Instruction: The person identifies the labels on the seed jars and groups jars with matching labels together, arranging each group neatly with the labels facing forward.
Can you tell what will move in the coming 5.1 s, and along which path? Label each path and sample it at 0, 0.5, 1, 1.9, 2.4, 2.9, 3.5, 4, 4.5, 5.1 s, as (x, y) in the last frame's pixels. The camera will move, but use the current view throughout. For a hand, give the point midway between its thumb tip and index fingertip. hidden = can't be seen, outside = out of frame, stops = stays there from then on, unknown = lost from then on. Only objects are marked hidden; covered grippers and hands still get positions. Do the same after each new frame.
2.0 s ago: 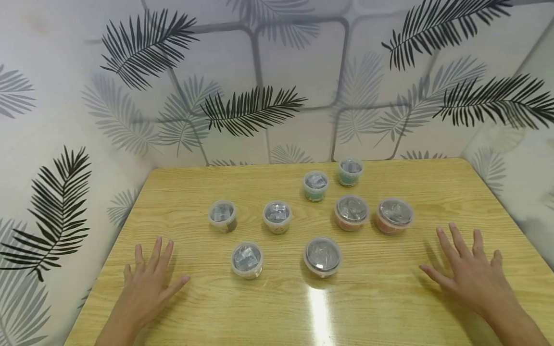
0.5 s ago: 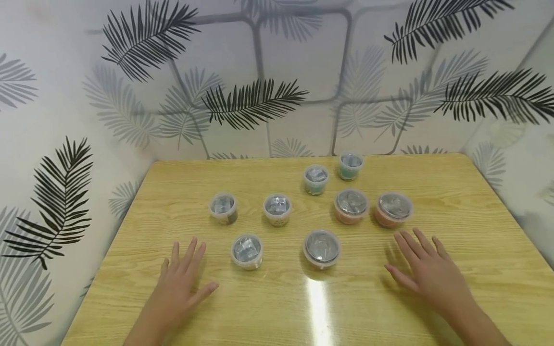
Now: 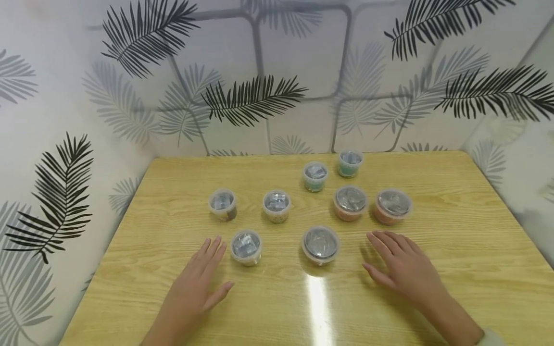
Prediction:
left hand: (234, 256) (262, 258) (298, 256) (307, 240) (310, 241) (309, 243) (304, 244) (306, 248) (306, 251) (303, 247)
right hand: (360, 244) (344, 245) (331, 243) (318, 240) (318, 239) (324, 238) (327, 233) stops

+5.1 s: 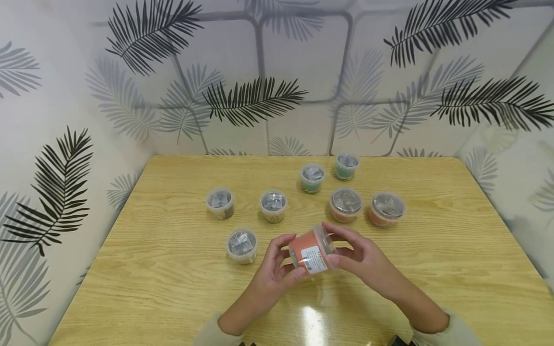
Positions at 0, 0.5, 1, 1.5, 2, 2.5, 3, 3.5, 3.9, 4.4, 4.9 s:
left hand: (300, 246) (298, 248) (299, 251) (296, 247) (295, 249) (297, 254) (297, 252) (298, 251) (297, 256) (297, 257) (293, 249)

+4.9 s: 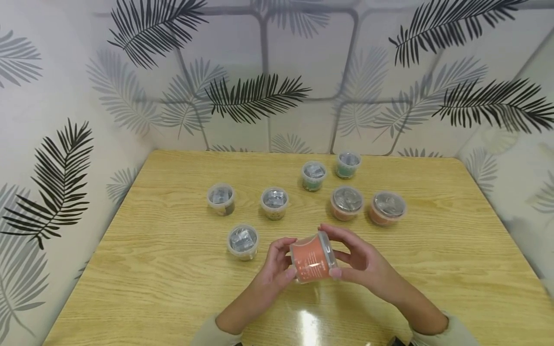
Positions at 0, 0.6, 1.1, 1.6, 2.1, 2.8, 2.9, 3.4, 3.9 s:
large seed jar with orange label: (313, 258) (311, 264) (308, 265) (306, 261) (308, 263) (311, 272) (310, 270) (316, 255) (337, 243)
left hand: (295, 247) (297, 247) (297, 250) (298, 251) (299, 254) (300, 254) (298, 253) (301, 245) (325, 237)
right hand: (325, 241) (324, 252) (321, 254) (321, 244) (319, 246) (323, 255) (324, 250) (325, 242) (343, 232)

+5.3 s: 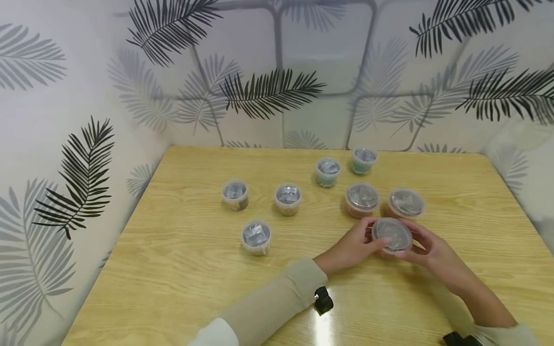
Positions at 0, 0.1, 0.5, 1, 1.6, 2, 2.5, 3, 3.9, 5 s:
large seed jar with orange label: (390, 237) (395, 237) (417, 241) (424, 243) stops
large seed jar with orange label: (405, 205) (405, 205) (405, 205) (405, 205) (405, 205) (405, 205) (404, 204) (419, 191) (378, 207) (374, 209)
left hand: (379, 226) (384, 226) (407, 228) (414, 227) (412, 225) (391, 219) (384, 212) (395, 201) (359, 196) (358, 201)
right hand: (390, 230) (395, 229) (420, 233) (430, 233) (442, 230) (422, 206) (398, 199) (413, 186) (378, 202) (378, 203)

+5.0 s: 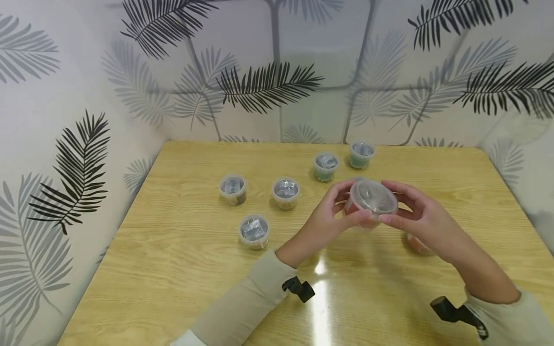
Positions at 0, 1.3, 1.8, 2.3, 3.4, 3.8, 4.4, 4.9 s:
large seed jar with orange label: (371, 203) (396, 227) (398, 229) (398, 228) (401, 231) (403, 231) (409, 242) (409, 242)
left hand: (355, 195) (380, 215) (381, 220) (381, 221) (383, 222) (381, 221) (350, 192) (347, 186)
right hand: (376, 197) (387, 219) (386, 223) (384, 224) (386, 224) (386, 225) (384, 197) (363, 188)

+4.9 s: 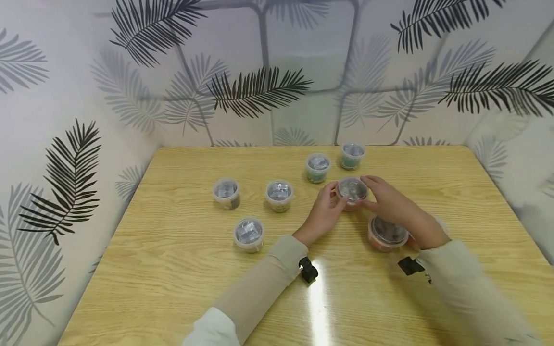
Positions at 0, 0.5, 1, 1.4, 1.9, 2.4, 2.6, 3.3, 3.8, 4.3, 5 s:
large seed jar with orange label: (351, 192) (351, 193) (352, 195) (347, 206) (330, 219) (328, 224) (327, 220) (339, 225) (345, 229) (346, 233) (349, 233)
left hand: (338, 186) (338, 185) (338, 185) (333, 192) (316, 204) (315, 208) (314, 207) (326, 214) (333, 219) (337, 221) (341, 223)
right hand: (354, 188) (350, 190) (350, 190) (347, 198) (334, 208) (332, 210) (334, 208) (343, 214) (345, 219) (344, 224) (345, 227)

